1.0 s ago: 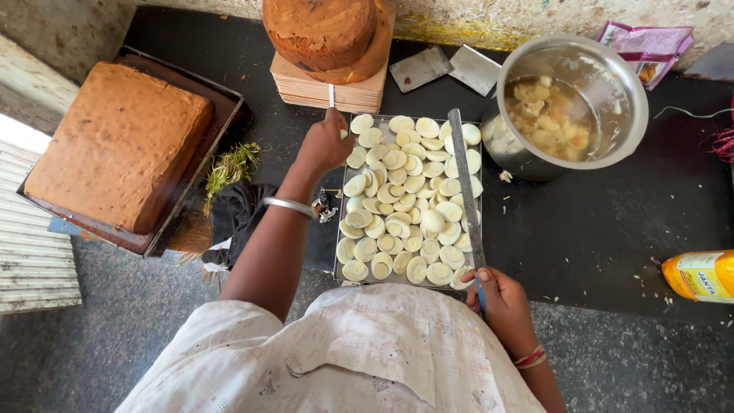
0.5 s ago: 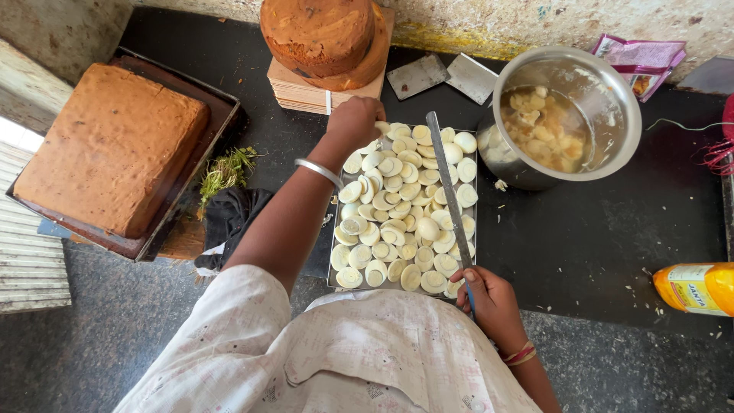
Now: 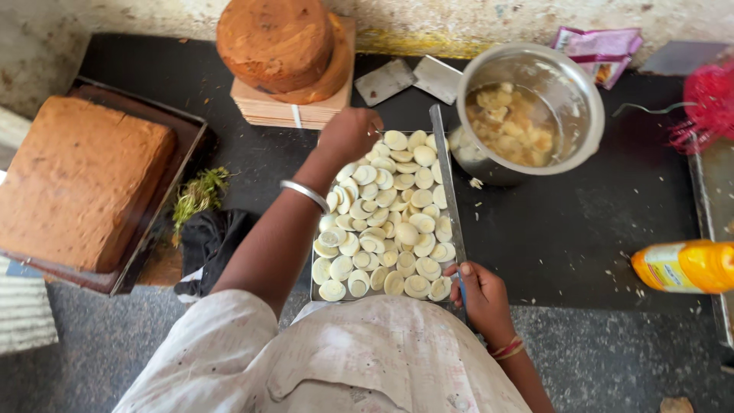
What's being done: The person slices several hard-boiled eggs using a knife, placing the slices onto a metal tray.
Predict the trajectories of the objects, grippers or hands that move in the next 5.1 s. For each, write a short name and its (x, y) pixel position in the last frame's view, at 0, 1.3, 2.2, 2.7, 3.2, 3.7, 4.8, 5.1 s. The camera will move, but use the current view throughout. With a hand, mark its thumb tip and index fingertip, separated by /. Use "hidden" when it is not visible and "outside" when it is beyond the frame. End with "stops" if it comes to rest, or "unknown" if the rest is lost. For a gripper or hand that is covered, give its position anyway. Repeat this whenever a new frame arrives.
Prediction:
long knife with blue handle: (450, 197) (480, 204) (380, 196) (388, 207) (392, 204) (389, 213) (467, 206) (489, 199)
peeled boiled egg piece: (424, 155) (414, 172) (364, 191) (379, 210) (399, 226) (398, 232) (415, 186) (431, 153)
left hand: (376, 137)/(377, 130) (405, 162)/(421, 166) (360, 185)/(371, 170) (372, 200)/(386, 193) (392, 216)/(410, 207) (391, 220)/(410, 213) (421, 200)/(417, 170) (425, 164)/(434, 143)
right hand: (462, 265)/(447, 276) (480, 269)/(469, 277) (413, 267)/(412, 281) (424, 271)/(422, 291) (425, 272)/(425, 288) (421, 276)/(426, 292) (479, 274)/(466, 290) (495, 270)/(480, 284)

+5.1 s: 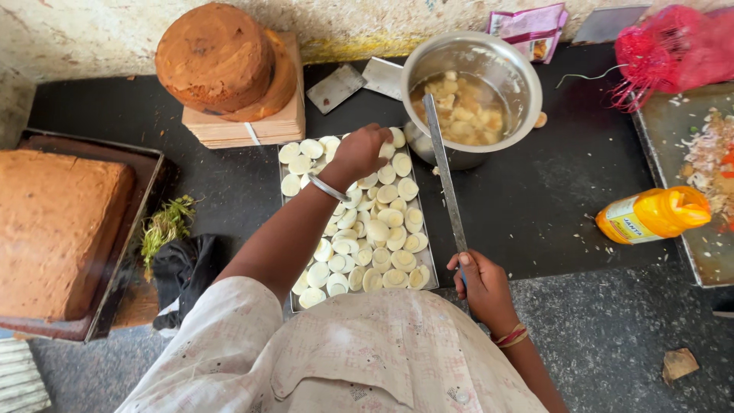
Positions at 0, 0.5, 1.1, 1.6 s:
peeled boiled egg piece: (397, 137) (397, 137) (394, 138) (364, 186)
left hand: (385, 162)/(390, 140) (389, 136)/(399, 122) (385, 150)/(398, 130) (360, 198)/(359, 173)

